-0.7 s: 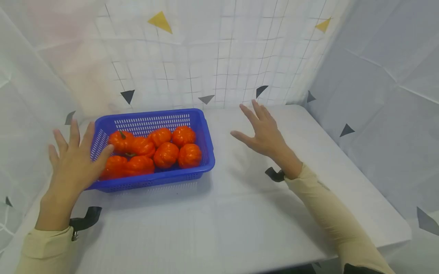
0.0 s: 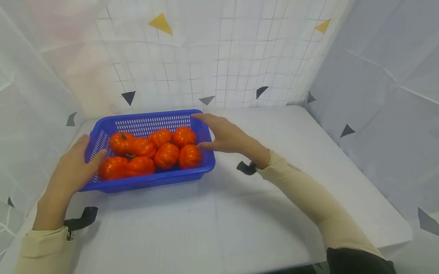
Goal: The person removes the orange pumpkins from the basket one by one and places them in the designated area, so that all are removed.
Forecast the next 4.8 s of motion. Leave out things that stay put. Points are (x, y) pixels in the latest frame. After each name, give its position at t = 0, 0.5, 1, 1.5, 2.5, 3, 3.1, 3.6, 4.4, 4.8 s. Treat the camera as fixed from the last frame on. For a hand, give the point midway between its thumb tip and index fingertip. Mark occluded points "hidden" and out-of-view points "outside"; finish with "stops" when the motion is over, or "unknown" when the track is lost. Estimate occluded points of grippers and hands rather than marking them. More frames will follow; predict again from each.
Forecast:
small orange pumpkin: (190, 157) (190, 157) (189, 157) (187, 154) (187, 139) (197, 133) (200, 131) (214, 128) (229, 119) (232, 121)
right hand: (199, 132) (189, 151) (190, 159) (186, 156) (185, 141) (197, 132) (201, 131) (214, 127) (231, 118) (234, 121)

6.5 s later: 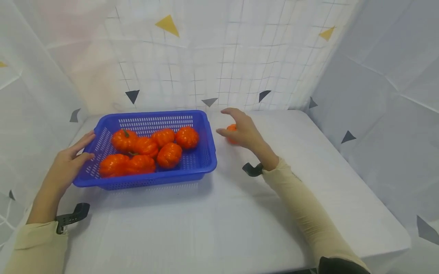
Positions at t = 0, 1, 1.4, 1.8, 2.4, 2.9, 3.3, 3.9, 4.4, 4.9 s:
small orange pumpkin: (169, 155) (169, 155) (162, 153) (166, 157) (165, 158) (166, 157) (167, 159) (174, 146) (183, 132) (199, 124)
right hand: (224, 122) (181, 159) (167, 147) (171, 156) (169, 158) (161, 152) (166, 157) (176, 145) (185, 132) (199, 123)

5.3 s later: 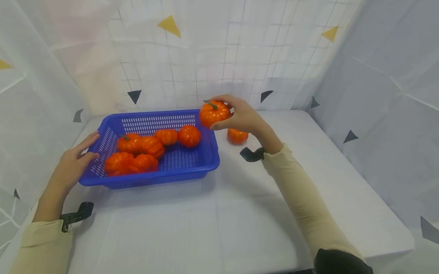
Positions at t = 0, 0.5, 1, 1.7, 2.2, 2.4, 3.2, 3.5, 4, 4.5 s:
small orange pumpkin: (215, 115) (235, 119) (251, 118) (254, 126) (254, 128) (253, 129) stops
right hand: (216, 115) (236, 115) (252, 117) (257, 124) (256, 127) (256, 127) (251, 127) (253, 123) (226, 111) (190, 120)

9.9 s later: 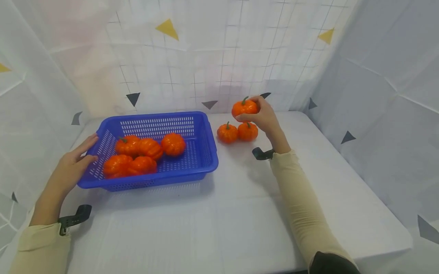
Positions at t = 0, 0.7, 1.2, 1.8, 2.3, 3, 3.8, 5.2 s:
small orange pumpkin: (246, 110) (262, 112) (267, 118) (268, 126) stops
small orange pumpkin: (173, 145) (173, 145) (173, 145) (173, 145) (173, 145) (173, 145) (174, 146) (183, 140)
right hand: (247, 108) (265, 110) (272, 116) (272, 124) (271, 126) (232, 101) (165, 140) (184, 142)

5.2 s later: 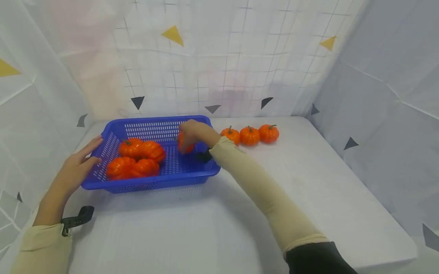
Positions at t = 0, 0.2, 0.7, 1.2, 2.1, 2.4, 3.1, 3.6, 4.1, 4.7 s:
small orange pumpkin: (186, 142) (185, 140) (178, 136) (178, 131) (193, 128) (202, 126) (220, 128) (231, 134) (233, 145) (233, 151)
right hand: (186, 144) (186, 142) (179, 136) (179, 131) (193, 127) (202, 124) (221, 126) (234, 133) (235, 145) (237, 150)

